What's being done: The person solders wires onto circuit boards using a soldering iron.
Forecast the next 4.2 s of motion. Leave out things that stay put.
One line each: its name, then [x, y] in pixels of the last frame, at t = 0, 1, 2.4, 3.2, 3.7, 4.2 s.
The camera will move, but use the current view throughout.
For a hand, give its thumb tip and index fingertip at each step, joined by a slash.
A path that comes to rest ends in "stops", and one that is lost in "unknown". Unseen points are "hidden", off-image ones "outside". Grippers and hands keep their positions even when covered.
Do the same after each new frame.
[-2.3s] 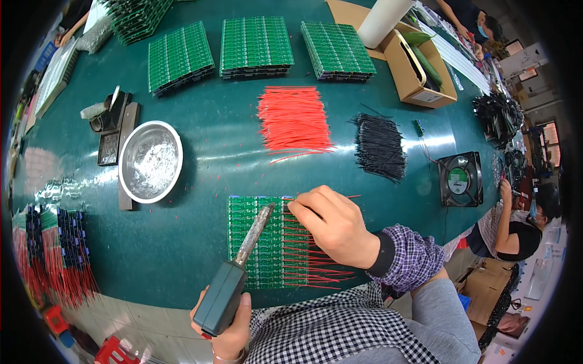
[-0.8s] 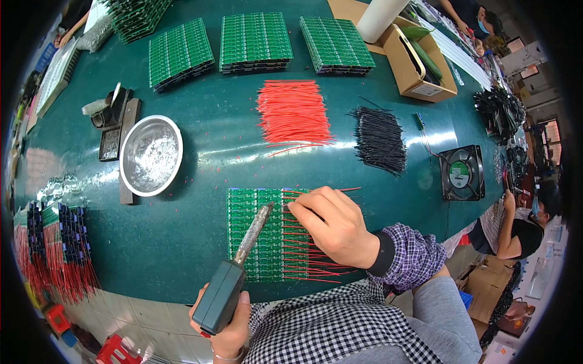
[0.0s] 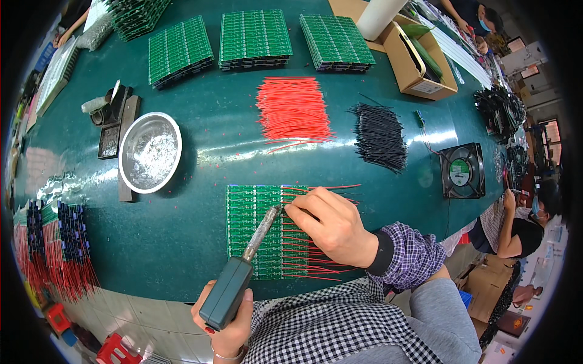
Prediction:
dark green soldering gun: [233, 277] [230, 283] [234, 281] [128, 265] [222, 290] [233, 288]
left hand: [246, 293]/[234, 287] [244, 297]/[229, 290] [247, 298]/[235, 292] [157, 279]/[135, 266] [233, 306]/[216, 292] [246, 303]/[233, 297]

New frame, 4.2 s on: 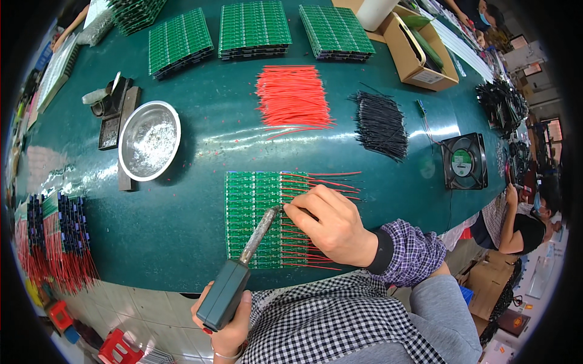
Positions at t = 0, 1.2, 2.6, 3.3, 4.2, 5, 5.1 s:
dark green soldering gun: [231, 278] [231, 278] [232, 285] [225, 290] [233, 288] [228, 294] [230, 294]
small bunch of black wires: [305, 212] hidden [306, 218] [307, 225] [306, 224] [306, 231] [307, 231]
left hand: [245, 293]/[232, 288] [245, 295]/[233, 288] [245, 299]/[234, 293] [243, 302]/[228, 294] stops

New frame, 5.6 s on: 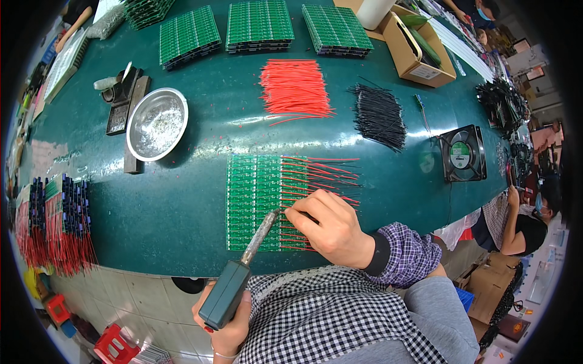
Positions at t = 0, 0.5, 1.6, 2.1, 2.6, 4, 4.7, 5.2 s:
dark green soldering gun: [232, 278] [226, 283] [223, 288] [126, 204] [150, 252] [173, 269] [190, 281] [227, 291]
small bunch of black wires: [306, 216] [306, 215] [306, 221] [321, 210] hidden hidden hidden hidden
small bunch of black wires: hidden hidden hidden hidden [375, 130] hidden [304, 216] [308, 225]
left hand: [244, 294]/[233, 287] [242, 297]/[228, 286] [240, 301]/[229, 295] [148, 232]/[138, 224] [173, 258]/[160, 249] [203, 275]/[192, 266] [218, 300]/[195, 275] [241, 304]/[226, 293]
right hand: [301, 225]/[292, 212] [300, 224]/[291, 210] [299, 228]/[291, 217] [315, 214]/[310, 205] [377, 136]/[378, 132] [351, 146]/[352, 142] [304, 217]/[295, 211] [302, 234]/[294, 223]

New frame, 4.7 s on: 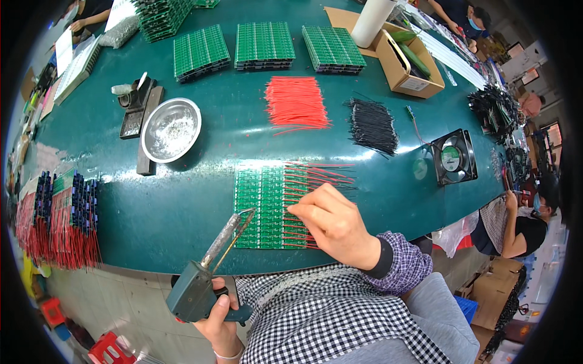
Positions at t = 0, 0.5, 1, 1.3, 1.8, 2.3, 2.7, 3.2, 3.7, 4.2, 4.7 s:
dark green soldering gun: [195, 278] [231, 291] [237, 292] [229, 299] [230, 299] [237, 297] [240, 295] [233, 301] [232, 303] [240, 300] [236, 305]
small bunch of black wires: [305, 215] [309, 225] [308, 227] [308, 227] [308, 230] [306, 232] [306, 232] [306, 232] [310, 238] stops
left hand: [222, 297]/[200, 273] [244, 304]/[229, 293] [249, 304]/[239, 299] [246, 308]/[235, 302] [247, 309]/[233, 301] [249, 311]/[238, 303] [251, 310]/[241, 302] [248, 312]/[238, 307] [248, 312]/[237, 307] [252, 313]/[241, 305] [250, 316]/[239, 310]
right hand: [305, 216]/[297, 209] [303, 233]/[296, 222] [303, 236]/[297, 224] [304, 235]/[294, 224] [302, 239]/[296, 225] [302, 241]/[293, 230] [301, 242]/[292, 230] [301, 241]/[291, 228] [305, 243]/[296, 234] stops

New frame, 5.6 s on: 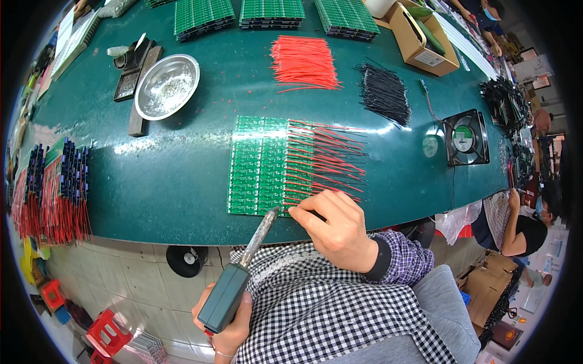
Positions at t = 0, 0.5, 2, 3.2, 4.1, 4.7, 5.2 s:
dark green soldering gun: [231, 281] [234, 280] [234, 286] [124, 174] [166, 201] [172, 211] [197, 208]
small bunch of red wires: hidden hidden hidden hidden [301, 63] [286, 97] [273, 130]
left hand: [245, 294]/[233, 287] [245, 293]/[235, 288] [246, 300]/[234, 293] [153, 186]/[138, 178] [190, 217]/[172, 204] [193, 226]/[175, 211] [214, 228]/[191, 208]

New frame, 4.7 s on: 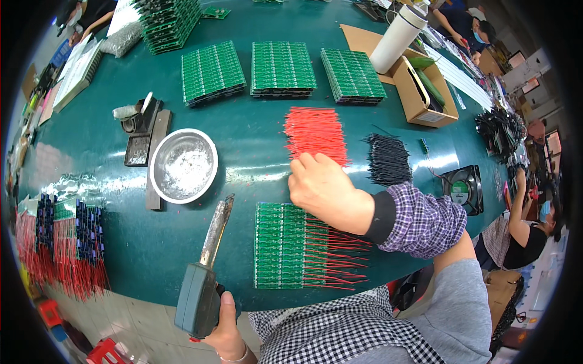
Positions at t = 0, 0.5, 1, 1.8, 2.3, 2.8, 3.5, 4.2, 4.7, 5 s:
dark green soldering gun: [199, 282] [221, 277] [234, 278] [239, 276] [231, 281] [232, 282] [238, 281] [230, 286] [236, 285] [237, 284]
small bunch of red wires: [301, 178] [290, 212] [289, 211] [287, 212] [287, 212] [288, 217] [287, 217] [288, 221] stops
left hand: [220, 294]/[202, 282] [238, 294]/[215, 278] [251, 295]/[223, 278] [253, 293]/[227, 278] [245, 295]/[224, 283] [250, 298]/[225, 283] [252, 298]/[230, 284] [248, 302]/[226, 287] [248, 300]/[235, 291] [249, 299]/[237, 291]
right hand: [304, 190]/[306, 184] [305, 217]/[295, 206] [300, 219]/[295, 207] [300, 222]/[293, 208] [298, 221]/[294, 208] [300, 228]/[293, 212] [298, 226]/[293, 213] [300, 231]/[295, 217] stops

